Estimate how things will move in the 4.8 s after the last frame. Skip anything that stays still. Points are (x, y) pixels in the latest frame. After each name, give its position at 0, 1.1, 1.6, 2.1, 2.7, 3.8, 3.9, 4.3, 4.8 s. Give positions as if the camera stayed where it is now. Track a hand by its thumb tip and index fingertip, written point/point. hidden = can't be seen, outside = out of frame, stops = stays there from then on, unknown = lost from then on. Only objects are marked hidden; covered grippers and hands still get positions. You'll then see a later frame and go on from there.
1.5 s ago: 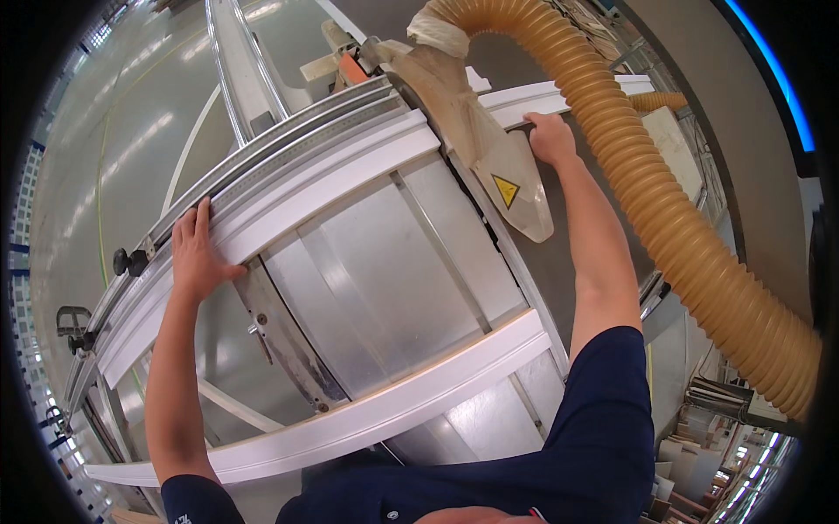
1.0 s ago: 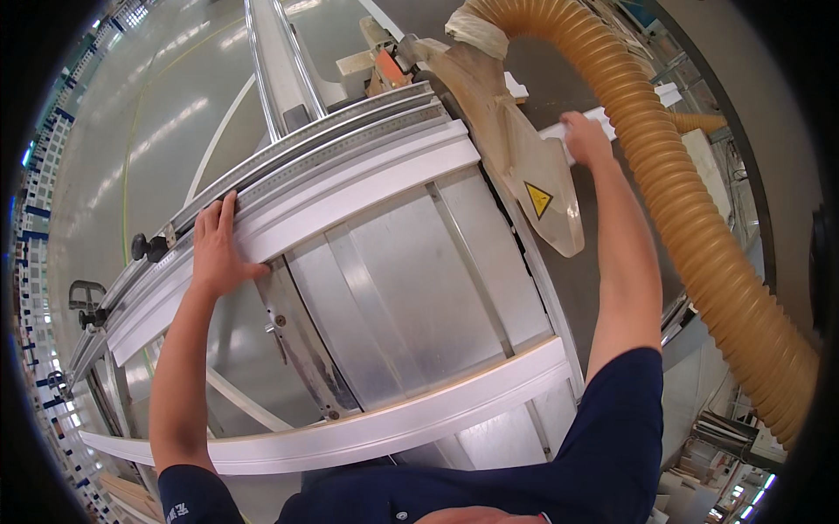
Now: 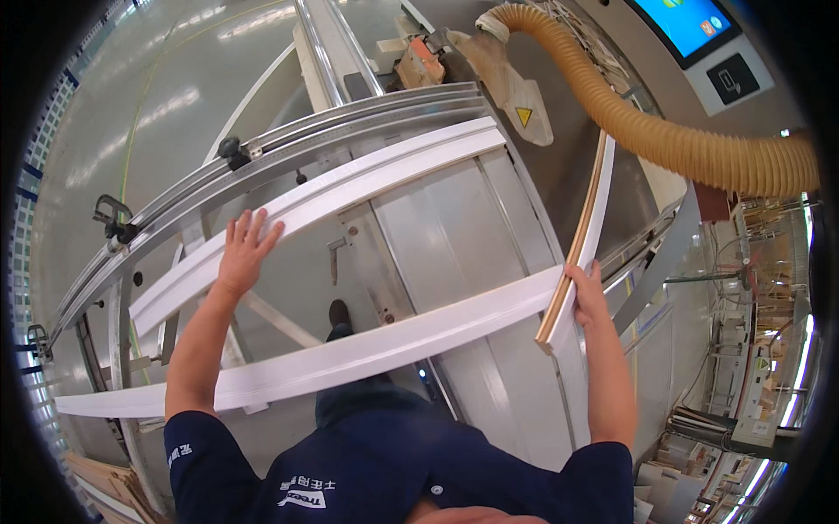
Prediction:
white moulded door-frame board: (308, 203) (310, 299) stops
white moulded board with lilac back: (593, 216) (249, 224) (261, 207) (254, 202) (281, 197) (325, 169) (317, 170) (256, 199) (255, 199)
metal sliding saw table with fence: (446, 242) (400, 222) (400, 222) (400, 222) (400, 222) (443, 211) (428, 201) (449, 196) (440, 192)
left hand: (256, 247)/(279, 224) (144, 272)/(150, 270) (157, 259)/(157, 259) (156, 259)/(150, 256) (154, 262)/(149, 262) (223, 230)/(199, 176) (218, 237)/(192, 186) (234, 238)/(200, 188) (237, 231)/(202, 184)
right hand: (568, 265)/(583, 257) (334, 208)/(320, 207) (342, 179)/(335, 180) (339, 171)/(332, 173) (328, 177)/(320, 180) (268, 208)/(282, 218) (278, 204)/(301, 189) (324, 197)/(341, 163) (330, 191)/(346, 160)

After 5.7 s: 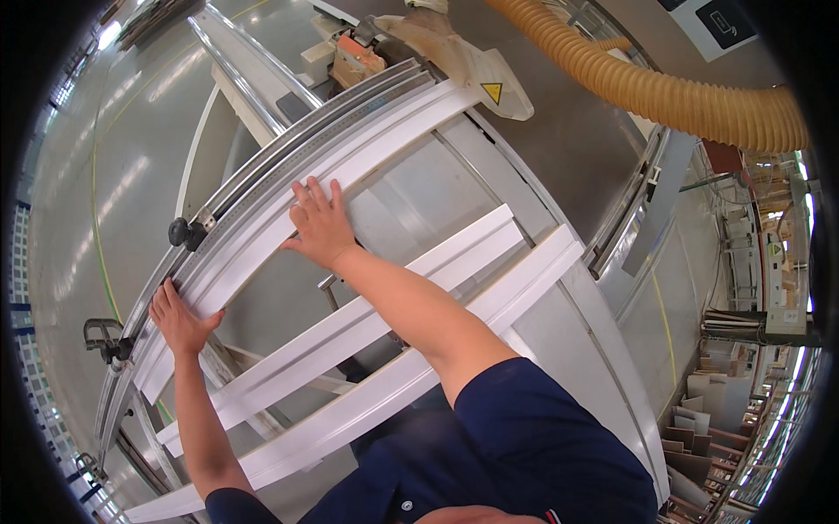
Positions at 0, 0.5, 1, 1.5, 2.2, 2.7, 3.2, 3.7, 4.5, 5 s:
white moulded board with lilac back: (278, 223) (274, 223) (261, 235) (250, 253) (221, 357) (224, 466) (248, 512) (242, 488) (243, 499) (270, 416)
left hand: (217, 314)/(166, 278) (213, 312)/(166, 277) (218, 309)/(169, 275) (206, 307)/(202, 277) (173, 416)/(164, 396) (193, 499)/(179, 493) outside/(199, 490) outside/(200, 465) outside/(197, 483) (233, 442)/(250, 426)
right hand: (284, 247)/(298, 212) (285, 243)/(300, 206) (289, 243)/(291, 185) (303, 247)/(294, 191) (312, 290)/(297, 272) (356, 382)/(351, 369) (404, 436)/(399, 422) (378, 418)/(363, 410) (382, 420)/(368, 422) (339, 374)/(349, 348)

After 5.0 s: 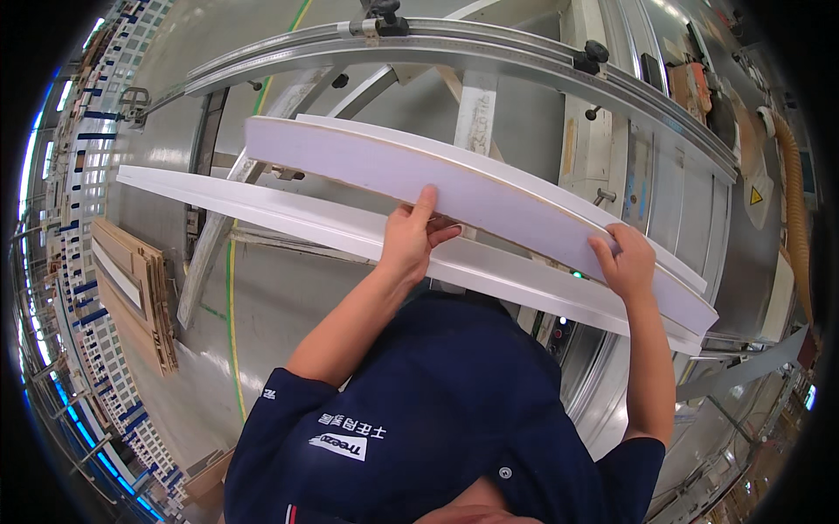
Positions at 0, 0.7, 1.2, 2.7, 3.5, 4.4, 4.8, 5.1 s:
white moulded door-frame board: (514, 174) hidden hidden (604, 221) (568, 509) (556, 497) (584, 497) (584, 497)
white moulded board with lilac back: (492, 207) (568, 204) (602, 235) (613, 252) (559, 522) (535, 503) (562, 503) (572, 492)
left hand: (428, 187)/(438, 194) (398, 198)/(384, 164) (341, 147)/(368, 94) (369, 175)/(419, 119) (491, 421)/(528, 388) (589, 402)/(617, 416) (566, 410)/(599, 420) (571, 417)/(601, 429)
right hand: (591, 241)/(609, 235) (549, 250)/(570, 191) (584, 238)/(592, 203) (598, 236)/(570, 217) (548, 497)/(579, 482) (517, 498)/(528, 478) (535, 499)/(540, 480) (542, 498)/(533, 477)

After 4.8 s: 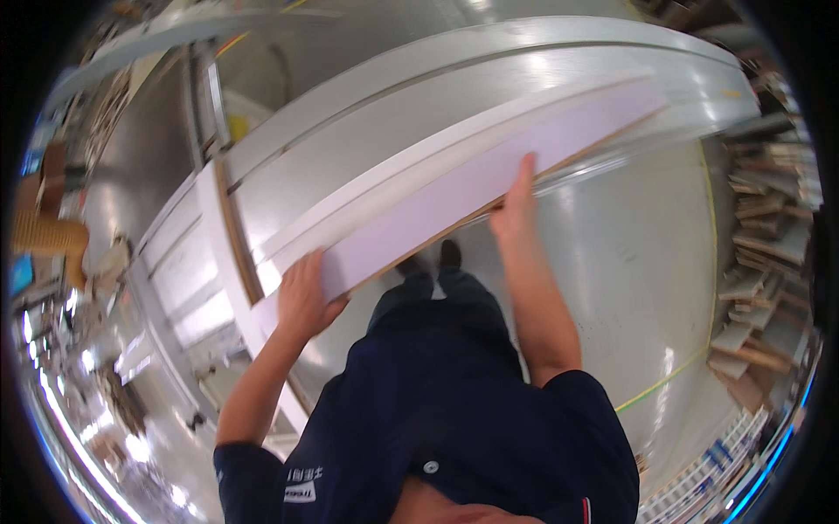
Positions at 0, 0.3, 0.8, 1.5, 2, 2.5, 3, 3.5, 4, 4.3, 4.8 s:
white moulded board with lilac back: (452, 194) (441, 177) (460, 148) (478, 133) stops
long white moulded board: (240, 299) (240, 299) (240, 299) (278, 408) (262, 425) (249, 403) (277, 482) (262, 499) (263, 522) outside hidden
left hand: (342, 297)/(321, 247) (360, 254)/(339, 206) (418, 204)/(399, 157) (346, 440)/(313, 451) (367, 475)/(341, 473) (327, 466)/(329, 476) (346, 483)/(355, 482) (360, 509)/(355, 497) outside outside unknown
right hand: (531, 154)/(506, 154) (528, 134)/(513, 160) (563, 117)/(556, 135) (377, 272)/(378, 267) (280, 366)/(285, 350) (263, 385)/(244, 367) (273, 362)/(249, 375) (273, 380)/(244, 395) (238, 408)/(221, 419) (200, 452)/(175, 459) unknown

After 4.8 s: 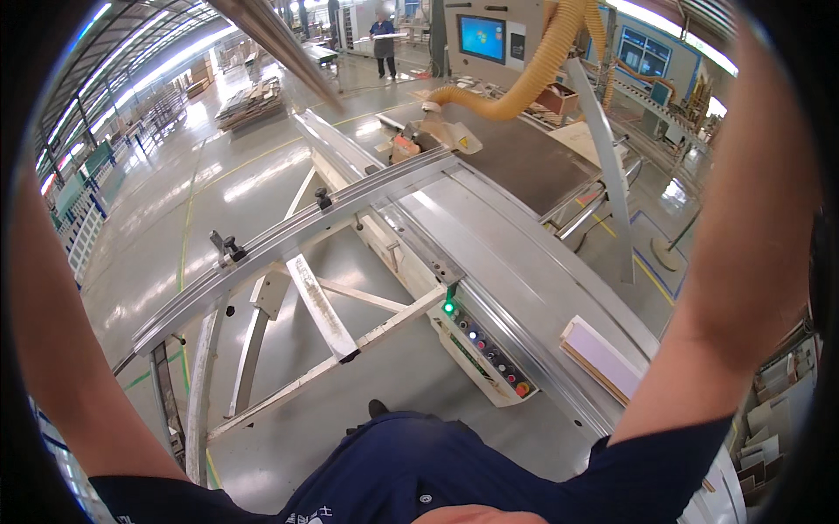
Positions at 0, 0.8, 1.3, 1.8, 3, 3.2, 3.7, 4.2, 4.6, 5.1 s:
long white moulded board: (269, 33) (441, 280) (386, 298) (412, 266) (336, 283) (313, 298) (271, 324) (313, 285) (358, 251) (370, 230)
left hand: outside (198, 321)/(186, 305) (238, 394)/(228, 378) (268, 366)/(259, 352) (320, 312)/(305, 294) (245, 367)/(222, 362) (196, 390)/(191, 398) (236, 356)/(225, 354) (246, 342)/(236, 338) (251, 321)/(242, 319)

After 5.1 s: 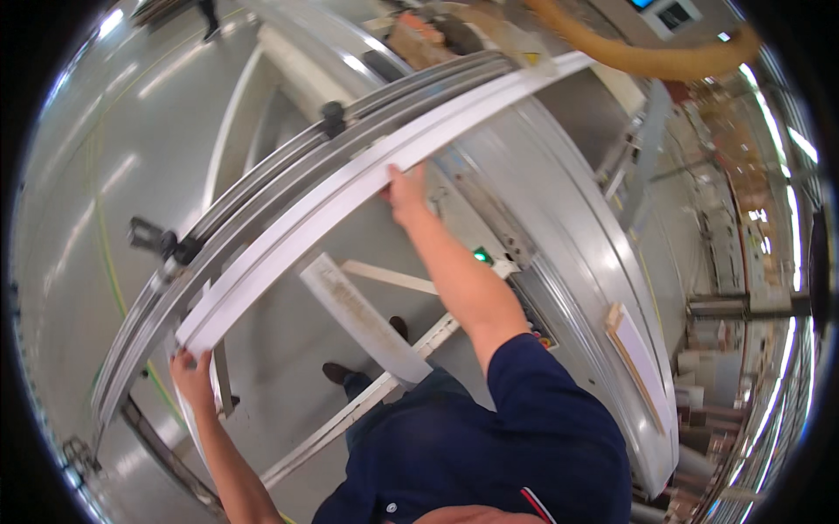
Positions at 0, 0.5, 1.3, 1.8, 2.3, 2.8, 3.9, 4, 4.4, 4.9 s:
long white moulded board: (361, 181) (323, 194) (385, 155) (464, 112) (448, 119) (446, 125) (440, 123) (435, 127) (429, 129) (404, 142)
short white moulded board: hidden hidden hidden hidden hidden hidden (580, 89) (584, 97) (596, 113) (605, 167)
metal sliding saw table with fence: (518, 177) (518, 177) (522, 175) (511, 172) (513, 169) (518, 169) (523, 161) (519, 165) (518, 173) (513, 171)
left hand: (206, 353)/(193, 353) (217, 318)/(199, 320) (306, 252)/(260, 225) (429, 143)/(408, 93) (436, 149)/(414, 95) (431, 153)/(413, 95) (424, 155)/(405, 98) (425, 155)/(405, 99) (434, 148)/(411, 94) (368, 184)/(401, 152)
right hand: (392, 168)/(409, 156) (419, 145)/(410, 146) (394, 153)/(393, 157) (552, 195)/(548, 190) (589, 116)/(585, 105) (563, 93)/(551, 79) (566, 97)/(562, 89) (571, 106)/(578, 101) (586, 128)/(600, 124) (598, 208)/(614, 192)

